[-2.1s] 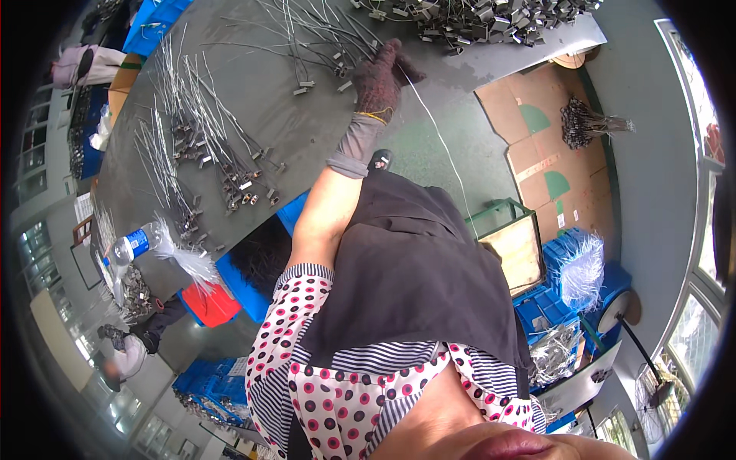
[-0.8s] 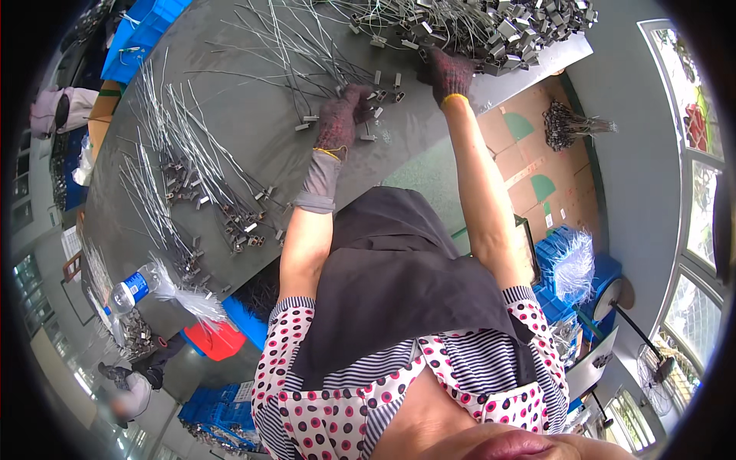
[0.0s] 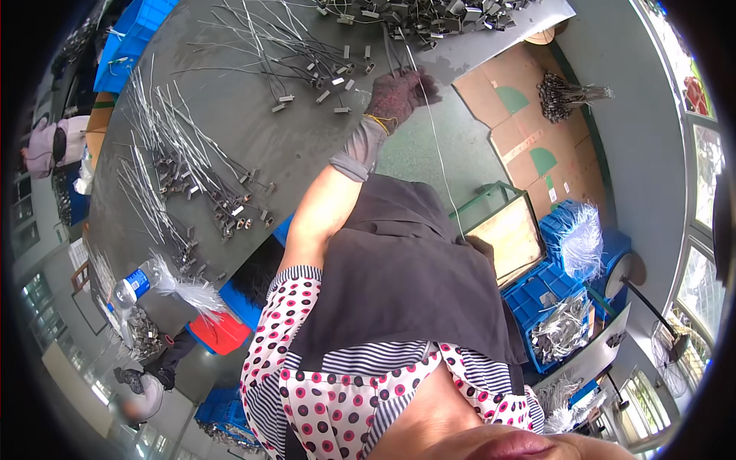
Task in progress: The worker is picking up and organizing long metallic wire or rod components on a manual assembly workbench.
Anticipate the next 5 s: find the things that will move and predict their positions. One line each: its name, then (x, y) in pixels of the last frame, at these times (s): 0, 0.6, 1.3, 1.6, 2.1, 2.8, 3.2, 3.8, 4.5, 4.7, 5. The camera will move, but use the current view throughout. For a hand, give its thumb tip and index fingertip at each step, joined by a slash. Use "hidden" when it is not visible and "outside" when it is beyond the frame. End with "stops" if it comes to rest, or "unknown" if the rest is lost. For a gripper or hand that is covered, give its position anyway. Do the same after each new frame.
long wire with metal clip: (437, 144) (415, 136) (348, 42) hidden hidden hidden hidden hidden hidden hidden hidden
long wire with metal clip: hidden hidden hidden hidden hidden (437, 54) (445, 104) (434, 136) (408, 136) (372, 122) (338, 91)
bunch of thin black sleeves: (393, 63) (355, 73) (350, 66) (313, 57) (349, 65) (387, 81) (410, 76) (373, 68) (368, 103) (327, 93) (328, 90)
left hand: (418, 73)/(425, 71) (377, 76)/(385, 73) (368, 65)/(374, 66) (325, 63)/(325, 75) (362, 72)/(371, 74) (396, 94)/(403, 94) (427, 83)/(433, 84) (385, 68)/(394, 64) (376, 106)/(385, 105) (350, 88)/(360, 91) (358, 96)/(369, 98)
right hand: (463, 242)/(460, 242) (461, 213)/(458, 217) (371, 41)/(377, 49) (391, 14)/(415, 8) (403, 33)/(412, 29) (429, 102)/(436, 98) (463, 194)/(458, 184) (477, 259)/(473, 254) (458, 190)/(455, 183) (438, 167)/(431, 165) (401, 112)/(394, 112)

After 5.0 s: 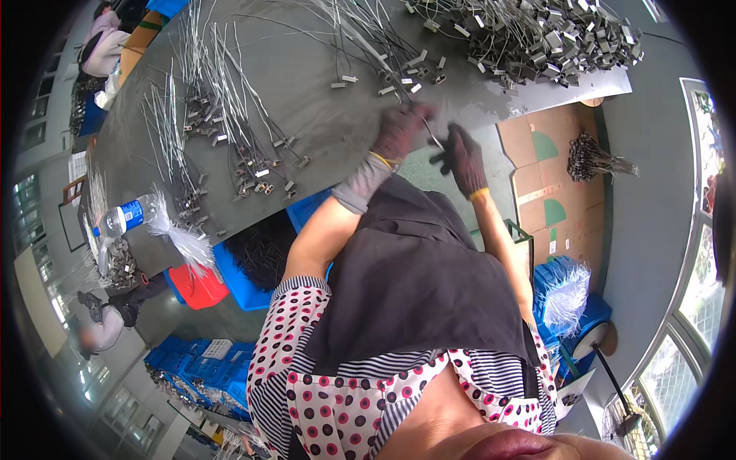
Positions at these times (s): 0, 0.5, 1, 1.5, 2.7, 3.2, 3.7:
long wire with metal clip: (403, 89) (379, 45) hidden hidden hidden hidden hidden
long wire with metal clip: hidden hidden hidden (511, 100) (457, 130) (426, 74) (412, 108)
bunch of thin black sleeves: (395, 84) (398, 80) (402, 76) (451, 90) (448, 100) hidden hidden
left hand: (420, 101)/(429, 106) (393, 93)/(388, 95) (411, 89)/(416, 87) (459, 99)/(460, 103) (453, 109)/(461, 110) (446, 94)/(448, 92) (361, 47)/(371, 48)
right hand: (456, 130)/(446, 126) (403, 77)/(407, 72) (477, 62)/(471, 64) (492, 131)/(493, 120) (483, 236)/(480, 246) (473, 118)/(462, 120) (461, 184)/(460, 182)

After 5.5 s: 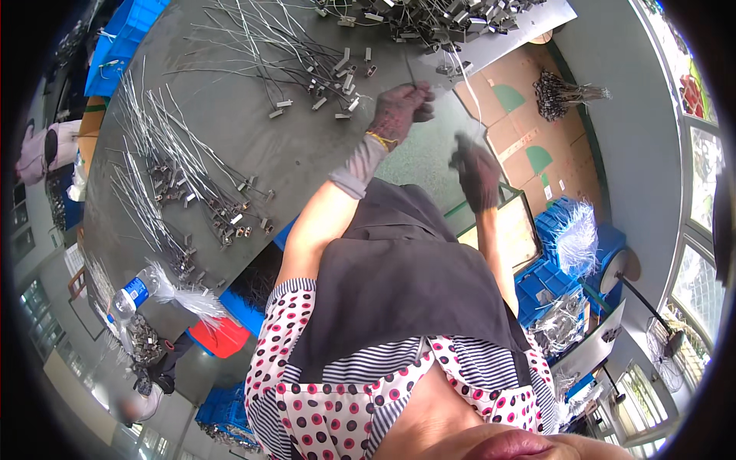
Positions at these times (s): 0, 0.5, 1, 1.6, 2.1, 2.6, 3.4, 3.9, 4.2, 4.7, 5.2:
long wire with metal clip: (466, 80) (441, 138) (408, 118) (332, 107) (281, 43) hidden hidden hidden hidden hidden hidden
long wire with metal clip: hidden hidden hidden hidden hidden hidden hidden hidden hidden (390, 91) (405, 135)
left hand: (421, 87)/(428, 88) (397, 69)/(405, 69) (400, 109)/(409, 108) (327, 99)/(333, 91) (296, 94)/(300, 85) (281, 101)/(268, 98) (293, 63)/(293, 60) (384, 103)/(394, 109) (351, 95)/(359, 97) (390, 90)/(397, 90) (336, 72)/(347, 71)
right hand: (462, 146)/(457, 141) (476, 255)/(471, 251) (469, 200)/(465, 198) (376, 114)/(367, 129) (295, 49)/(308, 58) (295, 25)/(302, 22) (278, 42)/(284, 38) (373, 55)/(379, 38) (367, 48)/(373, 44) (439, 173)/(433, 179) (482, 235)/(478, 245)

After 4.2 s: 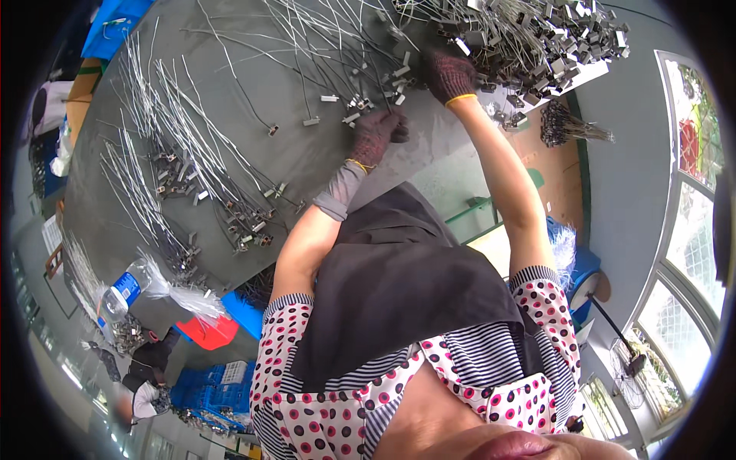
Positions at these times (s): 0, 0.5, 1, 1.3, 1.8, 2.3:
long wire with metal clip: hidden (436, 116) (443, 163) (424, 160) (383, 140) (342, 31)
left hand: (399, 114)/(405, 116) (437, 116)/(442, 116) (398, 93)/(407, 92) (384, 122)/(391, 119) (390, 137)/(393, 129) (321, 106)/(316, 96)
right hand: (422, 67)/(428, 63) (467, 205)/(459, 208) (485, 256)/(479, 264) (489, 239)/(483, 245) (429, 162)/(422, 162) (354, 46)/(373, 44)

